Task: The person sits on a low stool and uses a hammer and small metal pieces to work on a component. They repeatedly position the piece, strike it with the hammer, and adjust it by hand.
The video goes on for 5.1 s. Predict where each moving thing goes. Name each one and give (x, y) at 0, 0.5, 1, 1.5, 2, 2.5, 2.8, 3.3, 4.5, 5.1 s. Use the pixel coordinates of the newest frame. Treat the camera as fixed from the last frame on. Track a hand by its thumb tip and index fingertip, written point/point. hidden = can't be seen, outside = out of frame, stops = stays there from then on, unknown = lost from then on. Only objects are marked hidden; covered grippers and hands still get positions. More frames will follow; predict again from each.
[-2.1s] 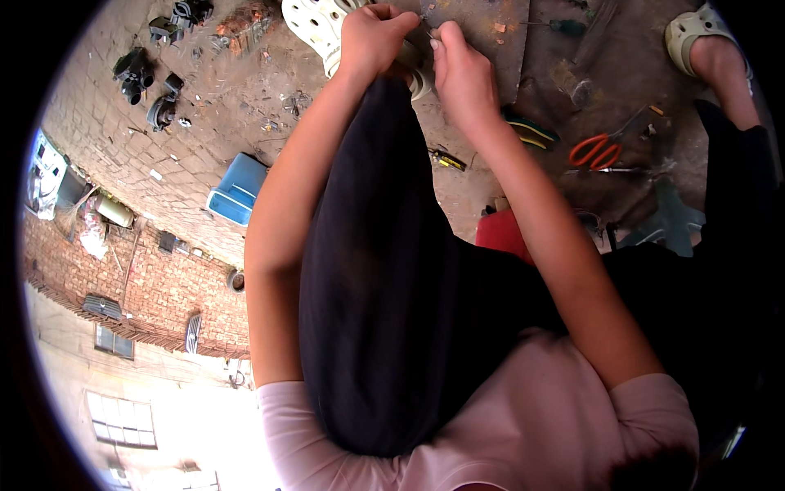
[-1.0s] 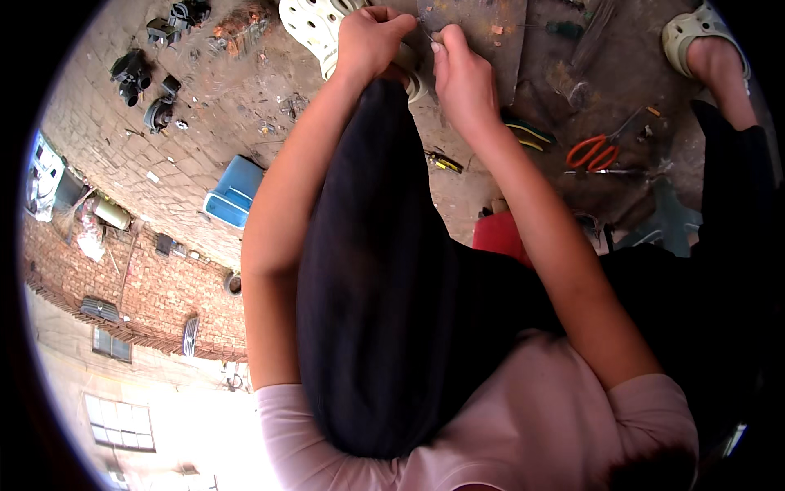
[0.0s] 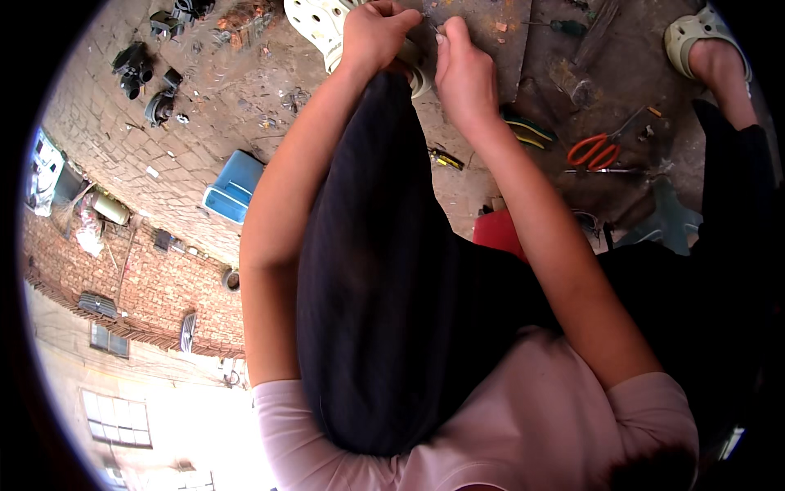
small steel knife: (434, 25) (429, 27) (432, 26) (431, 23) (429, 25) (430, 27) (430, 23) (430, 26) (438, 27) (461, 20)
left hand: (406, 20)/(401, 31) (407, 19)/(402, 31) (408, 18)/(402, 30) (406, 17)/(403, 28) (407, 19)/(402, 29) (406, 19)/(401, 31) (407, 17)/(401, 29) (406, 19)/(401, 30) (407, 18)/(404, 24) (416, 23)/(420, 22)
right hand: (438, 38)/(446, 38) (434, 42)/(442, 40) (437, 42)/(444, 39) (436, 37)/(443, 34) (433, 38)/(441, 35) (435, 40)/(442, 37) (433, 38)/(442, 36) (434, 40)/(443, 36) (441, 41)/(452, 38) (431, 15)/(438, 15)

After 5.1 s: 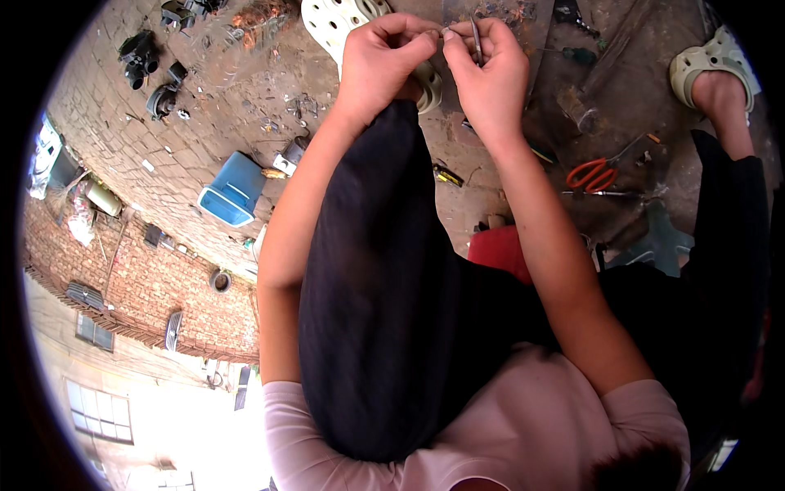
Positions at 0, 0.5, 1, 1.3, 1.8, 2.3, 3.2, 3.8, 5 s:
small steel knife: (477, 41) (482, 32) (489, 33) (491, 34) (494, 20) (468, 19) (471, 18) (497, 20) outside
clear plastic jar of copper scraps: (260, 21) (260, 21) (260, 21) (260, 21) (260, 21) (260, 21) (259, 6) outside outside
tiny metal piece: (442, 33) (441, 30) (446, 34) (446, 33) (394, 28) hidden hidden hidden hidden
left hand: (433, 40)/(436, 39) (432, 37)/(436, 34) (438, 39)/(437, 47) (439, 37)/(439, 41) (385, 31)/(391, 29) (247, 59)/(251, 56) (284, 24)/(275, 19) outside (402, 7)/outside
right hand: (448, 33)/(454, 34) (445, 32)/(449, 34) (452, 39)/(454, 39) (452, 37)/(452, 36) (463, 24)/(452, 23) (440, 27)/(436, 27) (443, 29)/(436, 30) (466, 20)/(457, 22) outside

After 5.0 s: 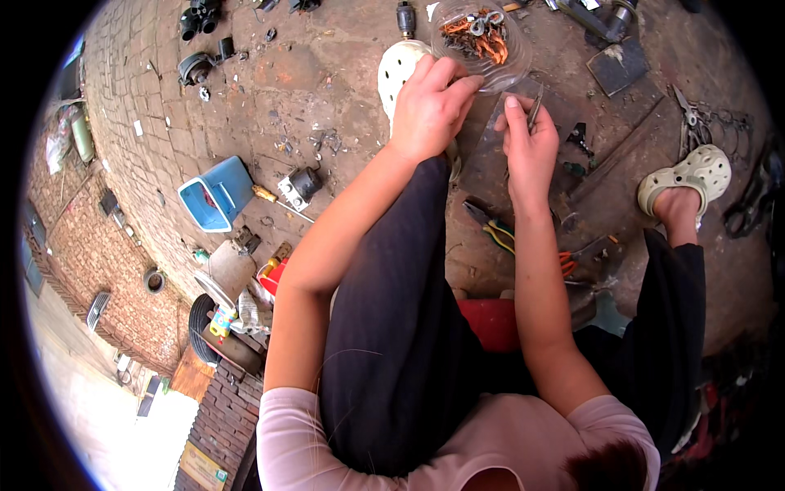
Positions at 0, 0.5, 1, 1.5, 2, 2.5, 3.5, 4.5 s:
small steel knife: (535, 109) (532, 73) (517, 69) (510, 71) (505, 72) (501, 77) (510, 72) hidden
clear plastic jar of copper scraps: (476, 42) (457, 36) (457, 38) (454, 35) (452, 38) (448, 39) (456, 37) (460, 33)
left hand: (469, 96)/(478, 81) (453, 91)/(466, 72) (463, 86)/(468, 67) (453, 68)/(453, 64) (443, 79)/(440, 73) (433, 83)/(432, 80) (453, 75)/(456, 63) (480, 79)/(484, 74)
right hand: (511, 100)/(505, 100) (498, 59)/(513, 50) (488, 60)/(500, 46) (481, 63)/(495, 46) (474, 64)/(489, 54) (469, 70)/(485, 61) (484, 62)/(490, 57) (504, 45)/(496, 52)

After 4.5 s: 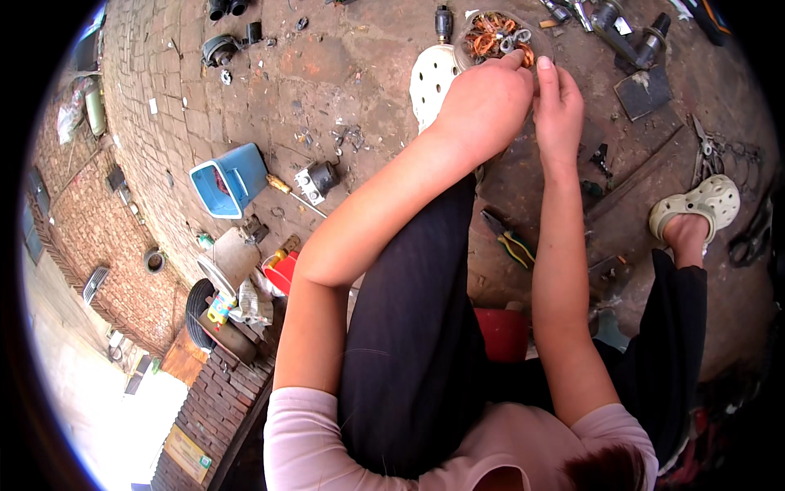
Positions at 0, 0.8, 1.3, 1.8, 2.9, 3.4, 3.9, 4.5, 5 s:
small steel knife: hidden (568, 82) (640, 134) (631, 130) (613, 149) (615, 146) (610, 147) (605, 145) (558, 153)
tiny metal component: hidden hidden hidden hidden (565, 135) (566, 136) (560, 133) (559, 147) (521, 148)
left hand: (514, 92)/(518, 88) (491, 78)/(502, 59) (511, 146)/(512, 133) (514, 139)/(519, 129) (541, 131)/(559, 111) (554, 143)/(558, 125) (551, 136)/(552, 129) (550, 153)/(553, 141) (514, 147)/(515, 148)
right hand: (540, 61)/(530, 66) (548, 71)/(537, 75) (628, 114)/(618, 107) (616, 116)/(606, 111) (568, 140)/(565, 140) (572, 141)/(568, 138) (565, 140)/(563, 137) (565, 152)/(559, 152) (561, 153)/(533, 155)

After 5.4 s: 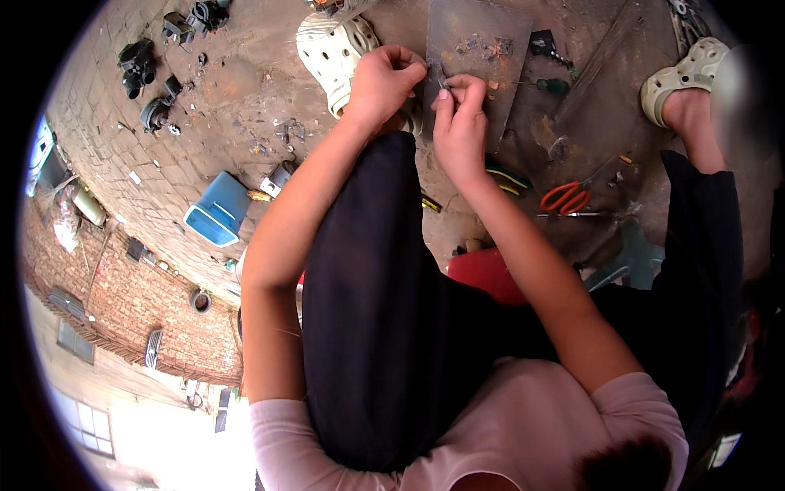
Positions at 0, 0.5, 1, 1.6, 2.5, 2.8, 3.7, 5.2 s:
small steel knife: (443, 81) (428, 80) stops
right hand: (442, 92)/(452, 82) (431, 92)/(439, 88) (431, 91)/(439, 90) (432, 92)/(440, 93) (432, 89)/(439, 90) stops

